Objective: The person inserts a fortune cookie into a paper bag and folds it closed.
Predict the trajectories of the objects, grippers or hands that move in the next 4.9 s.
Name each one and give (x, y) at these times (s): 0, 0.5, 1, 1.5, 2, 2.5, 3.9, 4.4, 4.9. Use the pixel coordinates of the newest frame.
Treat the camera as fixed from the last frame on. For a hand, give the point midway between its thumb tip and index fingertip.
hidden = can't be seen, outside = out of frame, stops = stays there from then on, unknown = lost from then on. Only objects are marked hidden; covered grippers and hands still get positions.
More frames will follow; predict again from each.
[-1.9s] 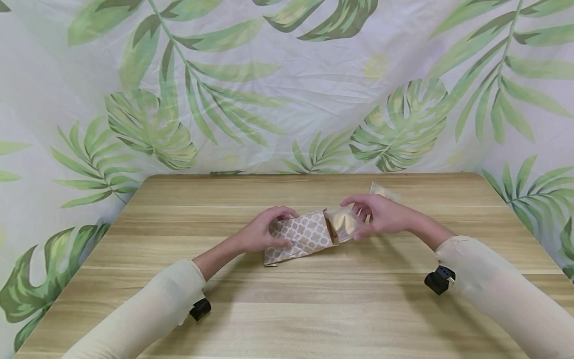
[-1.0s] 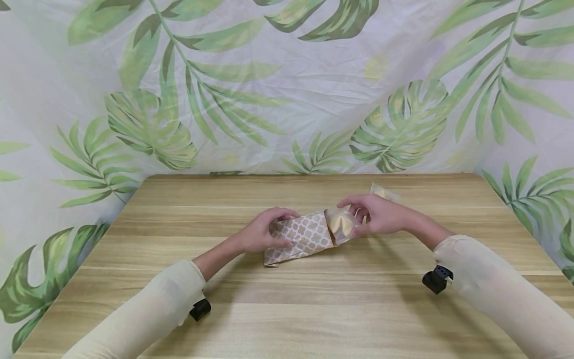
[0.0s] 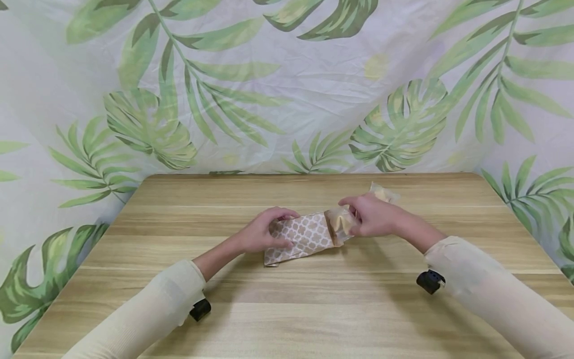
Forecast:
right hand: (336, 215) (330, 219) (327, 220) (321, 224) (326, 219) (322, 221) (320, 226) (321, 226) (316, 224)

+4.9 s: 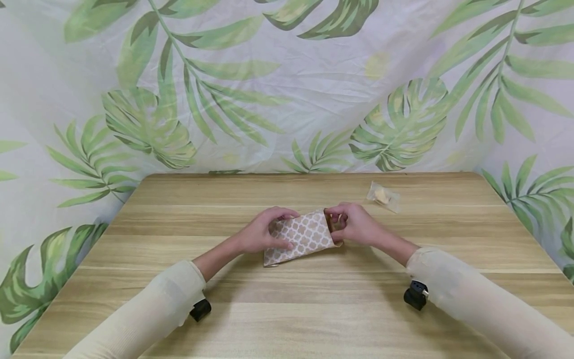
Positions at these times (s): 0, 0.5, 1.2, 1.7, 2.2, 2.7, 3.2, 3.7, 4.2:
right hand: (316, 224) (323, 221) (350, 207) (360, 199) (369, 191) (369, 191) (371, 197) (371, 202) (372, 206)

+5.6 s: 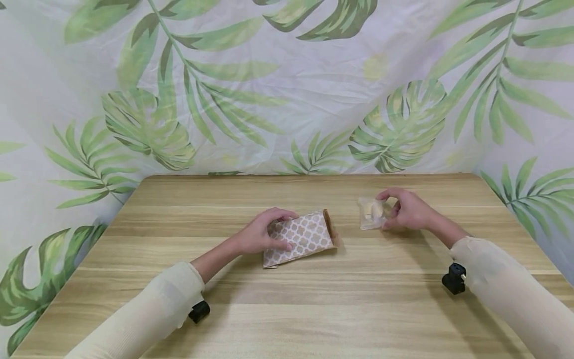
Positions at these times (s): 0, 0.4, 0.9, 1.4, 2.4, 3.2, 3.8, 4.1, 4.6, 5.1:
fortune cookie in clear wrapper: (372, 212) (371, 214) (368, 214) (362, 214) (342, 221) (341, 227) (337, 226) stops
right hand: (368, 213) (366, 213) (364, 213) (359, 212) (337, 220) (336, 227) (329, 223) stops

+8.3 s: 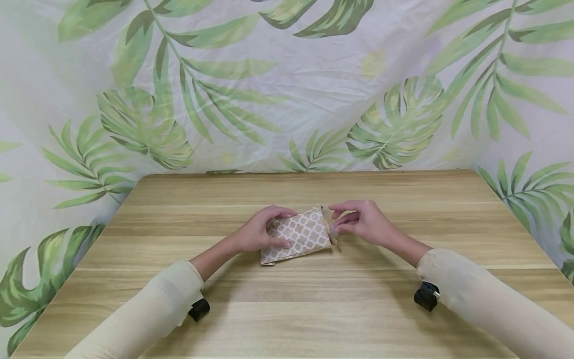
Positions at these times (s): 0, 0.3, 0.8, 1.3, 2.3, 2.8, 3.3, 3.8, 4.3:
patterned brown paper bag: (297, 235) (295, 236) (295, 236) (293, 235) (291, 235) (292, 235) (292, 235) (295, 239) (299, 248)
right hand: (322, 219) (318, 219) (318, 218) (316, 218) (308, 221) (310, 224) (316, 219) (330, 218) (325, 222)

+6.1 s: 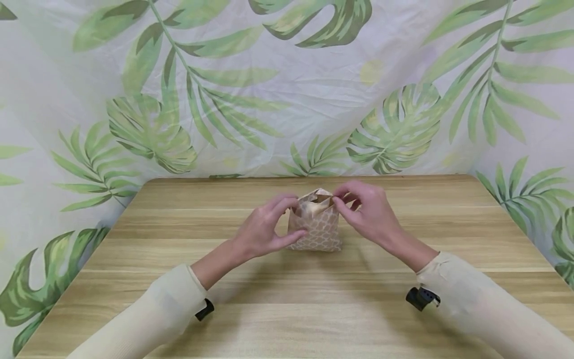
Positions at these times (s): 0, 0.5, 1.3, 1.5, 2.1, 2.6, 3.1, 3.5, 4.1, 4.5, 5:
patterned brown paper bag: (314, 224) (315, 226) (315, 224) (313, 221) (310, 226) (315, 226) (314, 225) (311, 230) (310, 237) (314, 240) (314, 243)
fortune cookie in clear wrapper: (313, 206) (313, 206) (312, 202) (311, 203) (312, 208) (316, 215) (314, 214) (313, 215) (315, 215) (319, 215) (320, 217)
left hand: (292, 219) (282, 202) (284, 196) (289, 196) (293, 198) (304, 199) (298, 193) (292, 197) (295, 214) (292, 208) (296, 209)
right hand: (324, 198) (326, 196) (326, 197) (324, 197) (318, 196) (316, 191) (320, 192) (319, 213) (320, 210) (326, 204) (333, 208)

